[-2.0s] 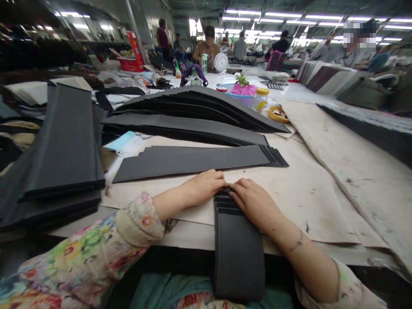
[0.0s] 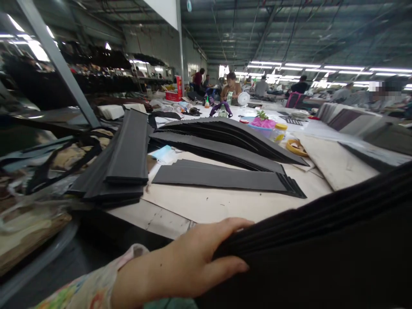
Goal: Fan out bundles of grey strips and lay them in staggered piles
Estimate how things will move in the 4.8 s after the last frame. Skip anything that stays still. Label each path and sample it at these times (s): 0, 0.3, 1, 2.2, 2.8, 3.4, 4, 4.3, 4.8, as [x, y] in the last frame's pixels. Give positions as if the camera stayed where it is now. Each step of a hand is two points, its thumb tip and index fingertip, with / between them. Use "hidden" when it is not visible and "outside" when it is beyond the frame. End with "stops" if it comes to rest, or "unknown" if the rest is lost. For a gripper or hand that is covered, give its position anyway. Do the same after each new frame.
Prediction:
bundle of grey strips: [322, 253] [260, 161] [224, 185] [228, 178] [246, 180] [246, 170] stops
bundle of grey strips: [225, 179] [225, 179] [225, 179] [229, 167] [249, 176] hidden hidden hidden hidden
left hand: [244, 269]/[259, 230] [213, 160]/[230, 139] [224, 180]/[222, 171] [228, 193]/[239, 185] [231, 184]/[237, 169] [232, 190]/[239, 177] [232, 191]/[242, 181] stops

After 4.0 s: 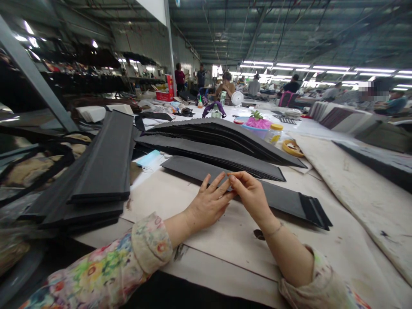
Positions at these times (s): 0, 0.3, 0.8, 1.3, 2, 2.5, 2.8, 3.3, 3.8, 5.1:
bundle of grey strips: [254, 189] [254, 189] [254, 189] [254, 189] [254, 189] [254, 189] [254, 189] [254, 189] [241, 186] [242, 199]
left hand: [227, 204]/[238, 191] [227, 206]/[240, 192] [226, 206]/[239, 190] [207, 170]/[214, 164] [194, 162]/[213, 163] [198, 164]/[219, 167] [201, 168]/[227, 176] [212, 177]/[237, 187] [228, 200]/[234, 195] [224, 199]/[225, 180]
right hand: [231, 178]/[228, 179] [237, 173]/[229, 180] [235, 175]/[228, 176] [244, 169]/[242, 184] [228, 179]/[224, 178] [229, 181]/[229, 185] [233, 176]/[232, 178] [230, 178]/[225, 185] [246, 173]/[245, 176] [254, 208]/[253, 188]

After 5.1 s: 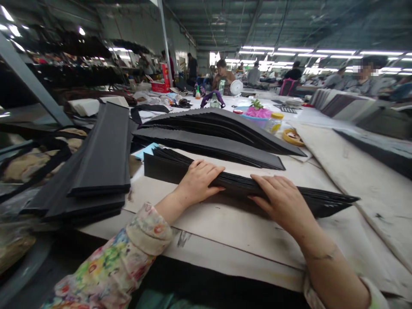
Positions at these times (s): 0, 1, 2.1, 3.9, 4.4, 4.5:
bundle of grey strips: [241, 187] [233, 189] [232, 206] [240, 238] [263, 206] [256, 211]
left hand: [224, 188]/[225, 169] [228, 187]/[228, 168] [196, 191]/[200, 178] [208, 212]/[217, 207] [200, 181]/[201, 177] [203, 182]/[203, 181]

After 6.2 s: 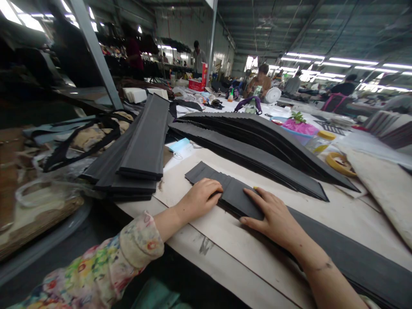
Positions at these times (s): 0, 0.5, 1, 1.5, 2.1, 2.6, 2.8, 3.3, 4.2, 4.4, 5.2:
bundle of grey strips: [295, 233] [293, 231] [292, 230] [291, 231] [288, 228] [285, 227] [283, 225] [282, 226] [285, 227] [285, 224] [281, 222]
left hand: [219, 194]/[223, 193] [204, 178]/[208, 174] [207, 189]/[210, 181] [205, 189]/[210, 187] [202, 183]/[208, 183] [197, 185]/[203, 183] [194, 188]/[199, 176] [198, 181]/[203, 170] [195, 184]/[207, 180] [197, 183]/[207, 181] [197, 187]/[201, 177]
right hand: [242, 219]/[246, 190] [244, 218]/[246, 190] [243, 218]/[246, 192] [242, 220]/[245, 194] [242, 216]/[242, 195] [236, 215]/[237, 195] [236, 216]/[238, 195] [236, 214]/[238, 195] [255, 214]/[239, 196] [261, 217]/[243, 200] [255, 216]/[242, 199]

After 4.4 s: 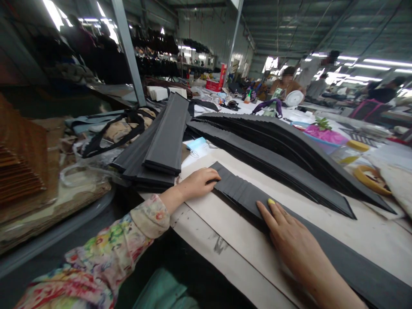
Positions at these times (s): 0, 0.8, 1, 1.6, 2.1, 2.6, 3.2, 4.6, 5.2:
left hand: [213, 182]/[222, 181] [212, 186]/[217, 176] [212, 185]/[214, 177] [230, 188]/[234, 183] [210, 181]/[219, 168] [210, 178]/[217, 168] [201, 168]/[209, 163] [225, 188]/[231, 181] [206, 179]/[216, 167]
right hand: [277, 224]/[259, 204] [272, 222]/[258, 203] [259, 225]/[260, 202] [258, 221]/[261, 198] [279, 222]/[257, 202] [288, 229]/[264, 207] [282, 224]/[262, 203] [261, 225]/[264, 202] [287, 227]/[266, 205]

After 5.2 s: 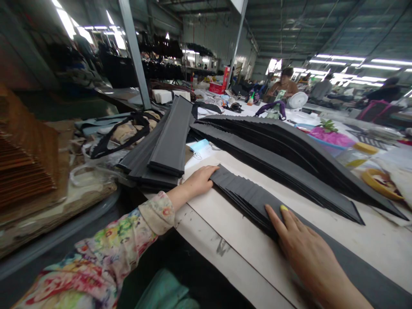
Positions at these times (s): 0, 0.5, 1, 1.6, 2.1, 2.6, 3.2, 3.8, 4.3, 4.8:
bundle of grey strips: [310, 239] [310, 240] [310, 240] [313, 244] [313, 244] [312, 244] [311, 243] [313, 247] [318, 250] [316, 251]
left hand: [209, 180]/[219, 168] [214, 173]/[220, 166] [214, 175]/[220, 167] [217, 186]/[221, 178] [212, 183]/[218, 184] [212, 182]/[215, 184] [206, 174]/[213, 176] [209, 173]/[211, 172] [209, 178]/[211, 178] [206, 179]/[208, 181]
right hand: [292, 230]/[269, 208] [293, 232]/[273, 207] [288, 230]/[268, 207] [274, 233]/[273, 210] [273, 234]/[272, 212] [273, 234]/[271, 211] [270, 232]/[269, 210] stops

